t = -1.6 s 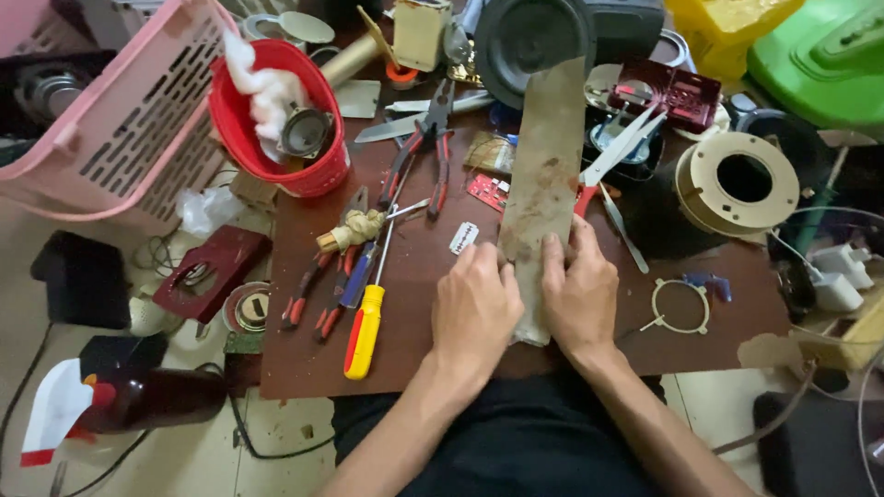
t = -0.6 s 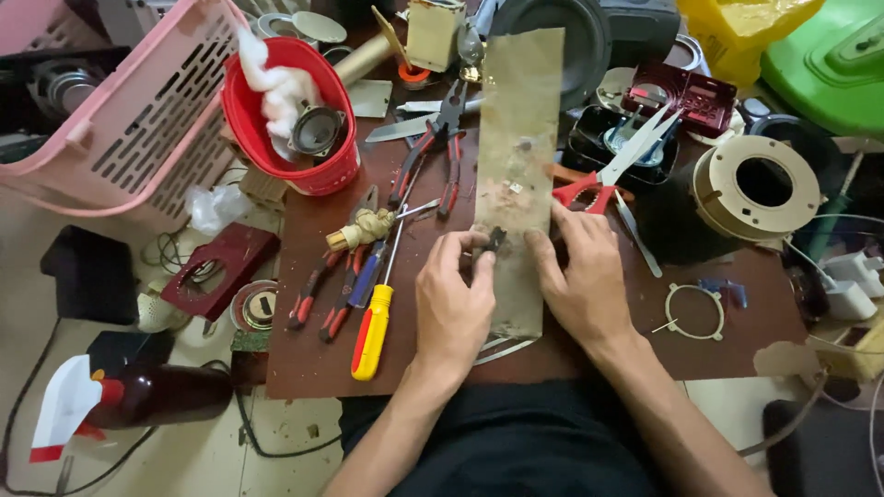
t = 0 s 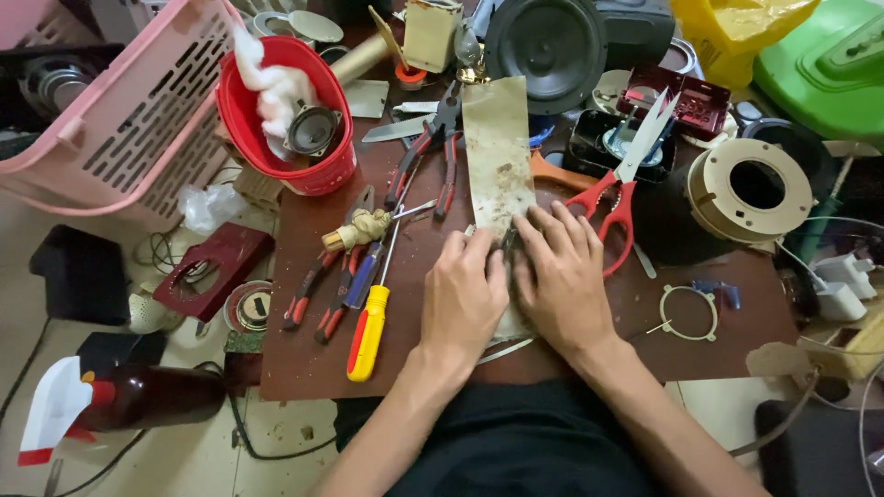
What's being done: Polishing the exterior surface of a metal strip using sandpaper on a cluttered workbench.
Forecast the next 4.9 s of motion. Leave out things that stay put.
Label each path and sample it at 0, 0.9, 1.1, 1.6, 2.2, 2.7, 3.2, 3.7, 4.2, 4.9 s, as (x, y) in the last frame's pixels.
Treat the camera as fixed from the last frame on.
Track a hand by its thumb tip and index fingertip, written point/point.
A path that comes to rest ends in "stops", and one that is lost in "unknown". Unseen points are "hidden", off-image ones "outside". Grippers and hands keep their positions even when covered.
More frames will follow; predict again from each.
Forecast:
long beige sandpaper strip: (503, 204) (524, 192) stops
small dark metal strip: (507, 239) (516, 237) (501, 256) hidden hidden (491, 253) (489, 232) (483, 260) (485, 239) (488, 230)
left hand: (496, 255)/(497, 249) (507, 245)/(504, 241) (491, 262)/(488, 256) (492, 263)/(506, 252) (502, 256)/(504, 237) (501, 287)/(502, 256) (504, 263)/(501, 233) (494, 291)/(495, 262) (497, 270)/(496, 238) (500, 261)/(499, 228)
right hand: (518, 254)/(518, 216) (526, 254)/(526, 220) (522, 255)/(527, 214) (523, 268)/(524, 213) stops

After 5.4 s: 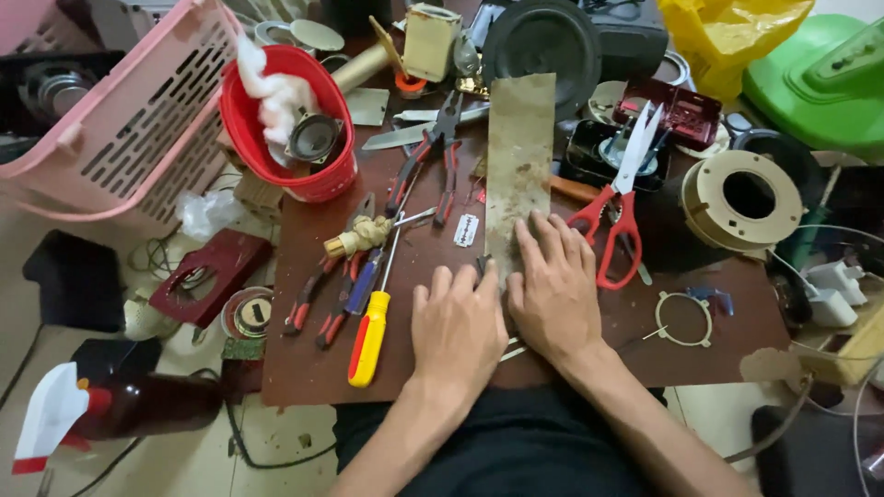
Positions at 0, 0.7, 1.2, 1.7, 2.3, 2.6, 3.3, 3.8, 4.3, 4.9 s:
small dark metal strip: (483, 262) (482, 247) (483, 241) (483, 235) (485, 234) (483, 247) (486, 254) (490, 233) stops
left hand: (491, 301)/(493, 267) (490, 287)/(491, 249) (488, 267)/(496, 239) (497, 271)/(491, 238) (504, 270)/(493, 234) (495, 277)/(492, 247) (493, 290)/(498, 259) (499, 262)/(504, 235) stops

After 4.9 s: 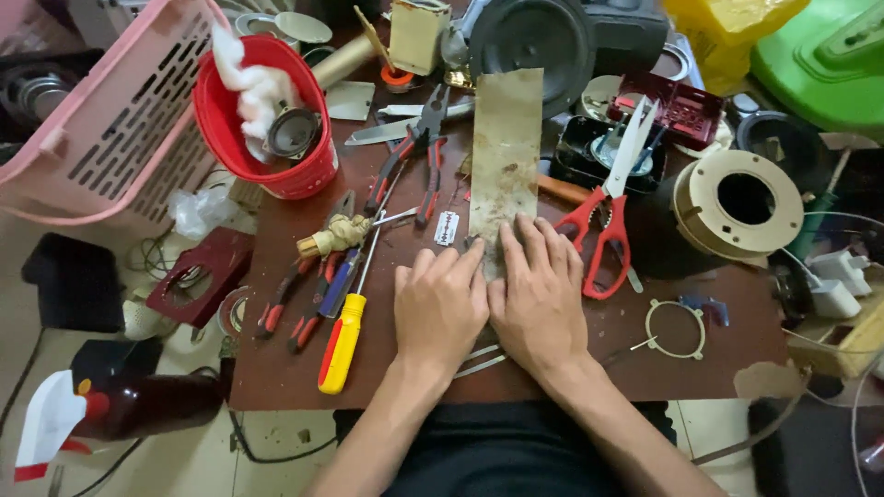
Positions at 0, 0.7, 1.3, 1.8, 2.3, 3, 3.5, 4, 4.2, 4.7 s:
left hand: (478, 272)/(482, 244) (477, 276)/(483, 248) (479, 277)/(484, 250) (486, 272)/(490, 244) (482, 275)/(488, 249) (487, 270)/(489, 244) (480, 292)/(487, 263) (487, 270)/(493, 252) (489, 279)/(490, 261) (495, 282)/(492, 279)
right hand: (505, 286)/(501, 227) (509, 286)/(502, 230) (513, 288)/(506, 230) (511, 286)/(504, 231) (507, 284)/(505, 231) (510, 265)/(507, 221) (511, 262)/(507, 224) (516, 269)/(506, 223) stops

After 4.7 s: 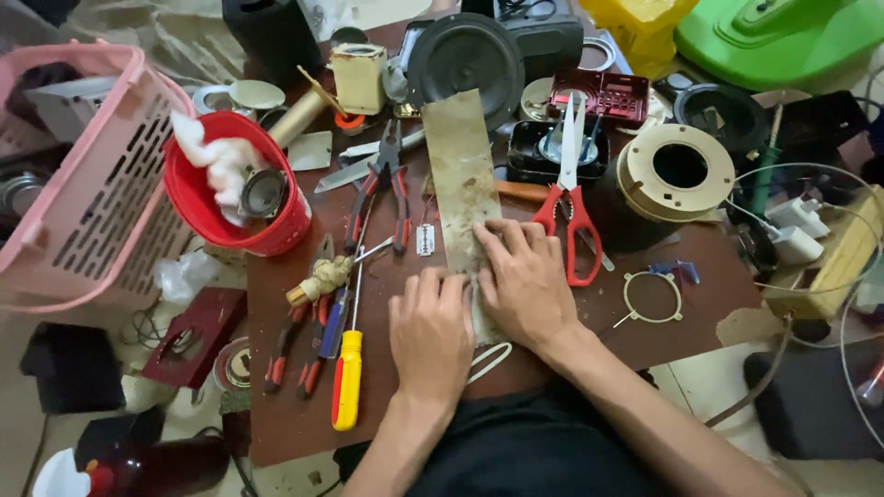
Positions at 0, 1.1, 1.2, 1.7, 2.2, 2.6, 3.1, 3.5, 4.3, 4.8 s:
long beige sandpaper strip: (470, 214) (468, 216) (468, 217) (469, 218) (468, 218) (469, 214) (468, 234) stops
left hand: (467, 289)/(464, 287) (462, 279)/(460, 272) (460, 255)/(456, 251) (457, 258)/(454, 259) (460, 263)/(457, 258) (466, 251)/(462, 251) (467, 260)/(467, 252) (473, 295)/(472, 290) (469, 266)/(468, 262) (476, 327)/(478, 327)
right hand: (488, 269)/(474, 228) (488, 271)/(473, 230) (486, 273)/(473, 231) (488, 271)/(474, 231) (486, 274)/(474, 232) (494, 275)/(478, 233) (490, 266)/(475, 239) (492, 264)/(477, 236) (510, 270)/(477, 243) (493, 281)/(482, 246)

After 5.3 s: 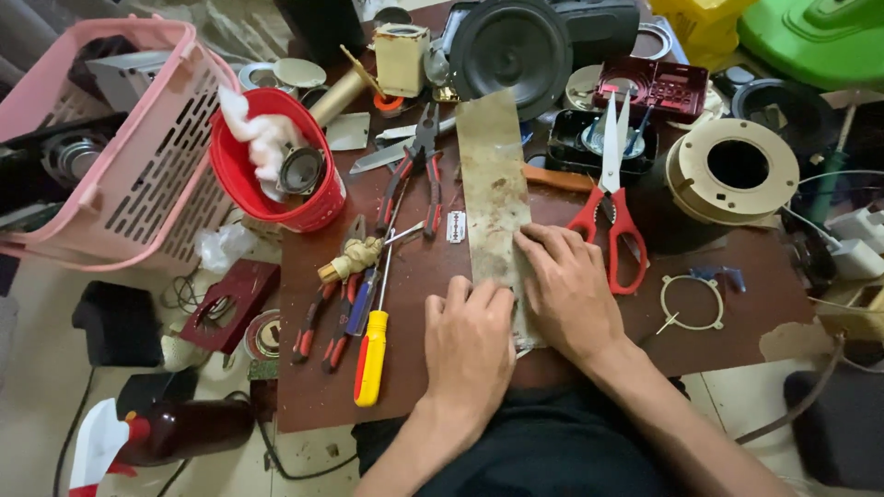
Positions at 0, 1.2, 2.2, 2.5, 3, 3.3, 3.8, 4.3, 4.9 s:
left hand: (500, 322)/(507, 317) (503, 295)/(507, 293) (495, 256)/(492, 253) (487, 273)/(489, 258) (471, 265)/(478, 244) (471, 268)/(479, 241) (466, 255)/(477, 242) (473, 248)/(482, 224) (473, 260)/(481, 222)
right hand: (531, 274)/(514, 236) (531, 273)/(515, 237) (512, 261)/(511, 242) (506, 268)/(488, 241) (490, 308)/(479, 276) (499, 304)/(485, 255) (491, 284)/(491, 232) (486, 305)/(484, 249) (503, 340)/(495, 285)

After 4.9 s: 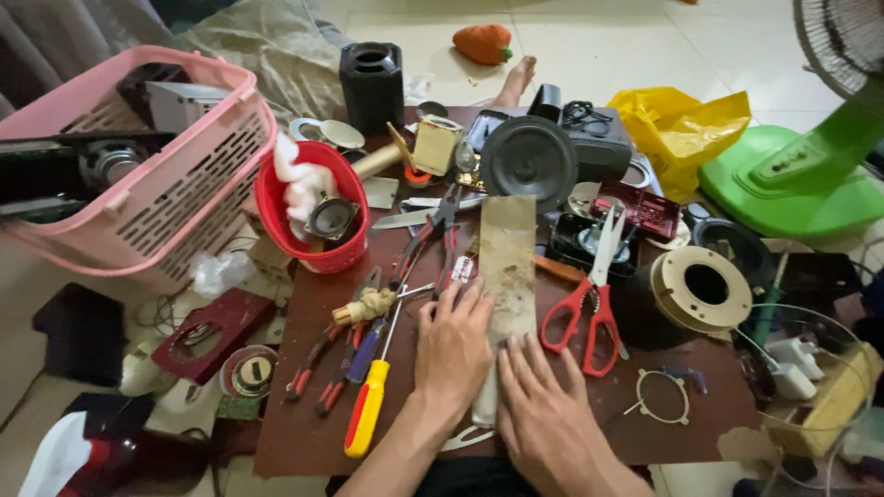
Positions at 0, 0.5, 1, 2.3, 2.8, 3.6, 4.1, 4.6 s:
right hand: (499, 407)/(498, 353) (507, 408)/(510, 354) (502, 411)/(506, 357) (492, 366)/(493, 321) (487, 369)/(491, 321) (493, 408)/(489, 359) (498, 401)/(499, 359) (496, 392)/(499, 348)

